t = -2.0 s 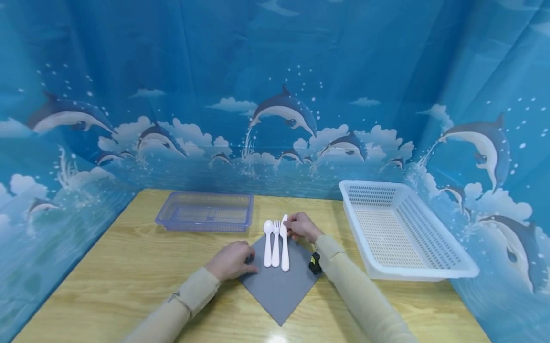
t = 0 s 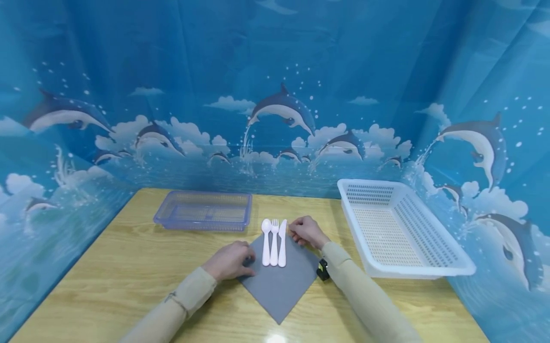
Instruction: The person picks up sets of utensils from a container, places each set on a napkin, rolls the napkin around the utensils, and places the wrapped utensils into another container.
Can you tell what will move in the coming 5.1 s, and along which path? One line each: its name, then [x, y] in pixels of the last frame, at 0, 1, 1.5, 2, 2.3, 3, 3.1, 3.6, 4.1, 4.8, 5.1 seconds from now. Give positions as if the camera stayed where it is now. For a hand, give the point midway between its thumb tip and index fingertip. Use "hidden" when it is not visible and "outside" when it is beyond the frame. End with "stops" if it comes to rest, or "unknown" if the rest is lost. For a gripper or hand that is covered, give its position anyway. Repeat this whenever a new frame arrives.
gray napkin: [278, 279] [277, 280] [277, 272] [275, 254] [275, 251] [275, 250] [275, 250] [273, 250] [267, 251] [284, 252] [287, 254]
left hand: [254, 270] [254, 287] [254, 272] [256, 256] [258, 250] [256, 246] [256, 246] [258, 245] [258, 245] [285, 259] [285, 262]
right hand: [288, 229] [288, 269] [292, 279] [295, 257] [288, 247] [285, 241] [285, 241] [282, 238] [269, 246] [277, 243] [278, 240]

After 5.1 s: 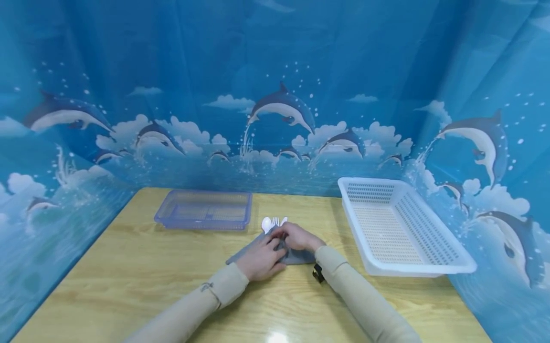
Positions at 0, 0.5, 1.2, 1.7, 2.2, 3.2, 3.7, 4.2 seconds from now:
right hand: [278, 239] [279, 234] [303, 246] [299, 253] [291, 245] [288, 252] [288, 255] [289, 256]

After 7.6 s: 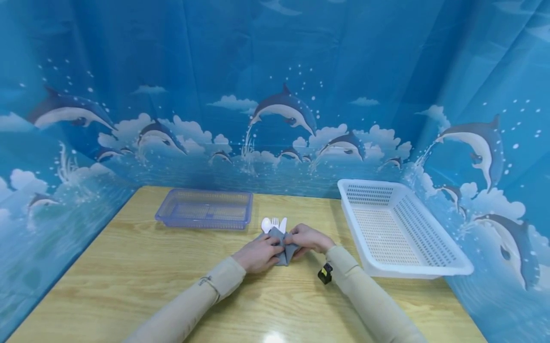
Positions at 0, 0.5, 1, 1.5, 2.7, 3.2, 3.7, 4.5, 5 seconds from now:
gray napkin: [284, 249] [282, 250] [277, 251] [274, 252] [271, 255] [269, 249] stops
left hand: [281, 256] [279, 255] [274, 256] [268, 253] [268, 248] [256, 256] stops
right hand: [283, 244] [283, 243] [280, 243] [277, 244] [269, 248] stops

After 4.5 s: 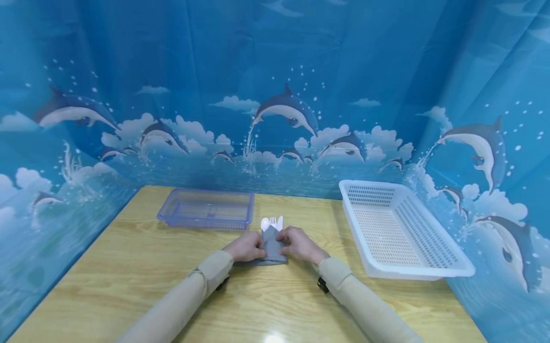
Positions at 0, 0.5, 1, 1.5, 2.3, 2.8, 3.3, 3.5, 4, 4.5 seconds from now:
gray napkin: [272, 249] [271, 250] [273, 250] [272, 250] [270, 250] [264, 253] [265, 251] [266, 251] [261, 253] [259, 252]
right hand: [276, 247] [272, 249] [274, 252] [276, 255] [263, 249] [262, 253] stops

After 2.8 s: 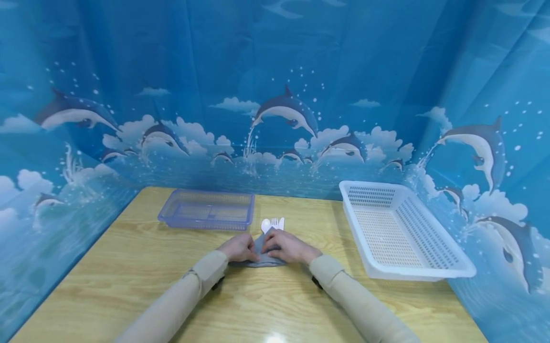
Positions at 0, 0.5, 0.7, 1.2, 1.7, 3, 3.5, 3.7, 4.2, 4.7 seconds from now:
left hand: [254, 259] [255, 259] [255, 259] [252, 259] [252, 258] [251, 258] [251, 258] [251, 257] [248, 254] [252, 246]

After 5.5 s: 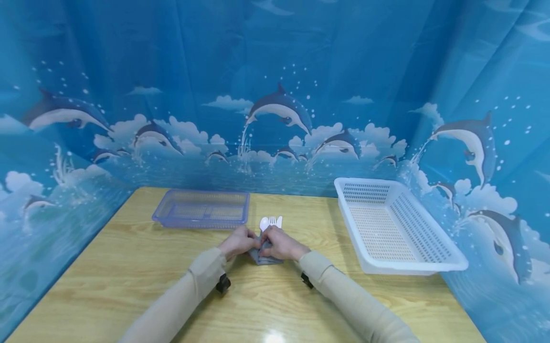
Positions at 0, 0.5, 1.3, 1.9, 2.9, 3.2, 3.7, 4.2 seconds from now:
gray napkin: [265, 252] [266, 247] [273, 245] [274, 245] [273, 248] [273, 247] [271, 243] [269, 226]
white plastic knife: [279, 222] [279, 222] [280, 222] [279, 223] [279, 224] [278, 223] [275, 218] [270, 196]
white plastic fork: [272, 221] [272, 221] [273, 222] [273, 221] [274, 222] [275, 222] [272, 217] [268, 196]
white plastic spoon: [265, 223] [265, 223] [264, 224] [264, 224] [267, 223] [269, 222] [267, 217] [260, 198]
left hand: [258, 248] [264, 257] [272, 251] [275, 257] [269, 250] [273, 249] [275, 246] [276, 230]
right hand: [259, 252] [262, 248] [273, 250] [272, 247] [281, 255] [281, 255] [278, 253] [278, 231]

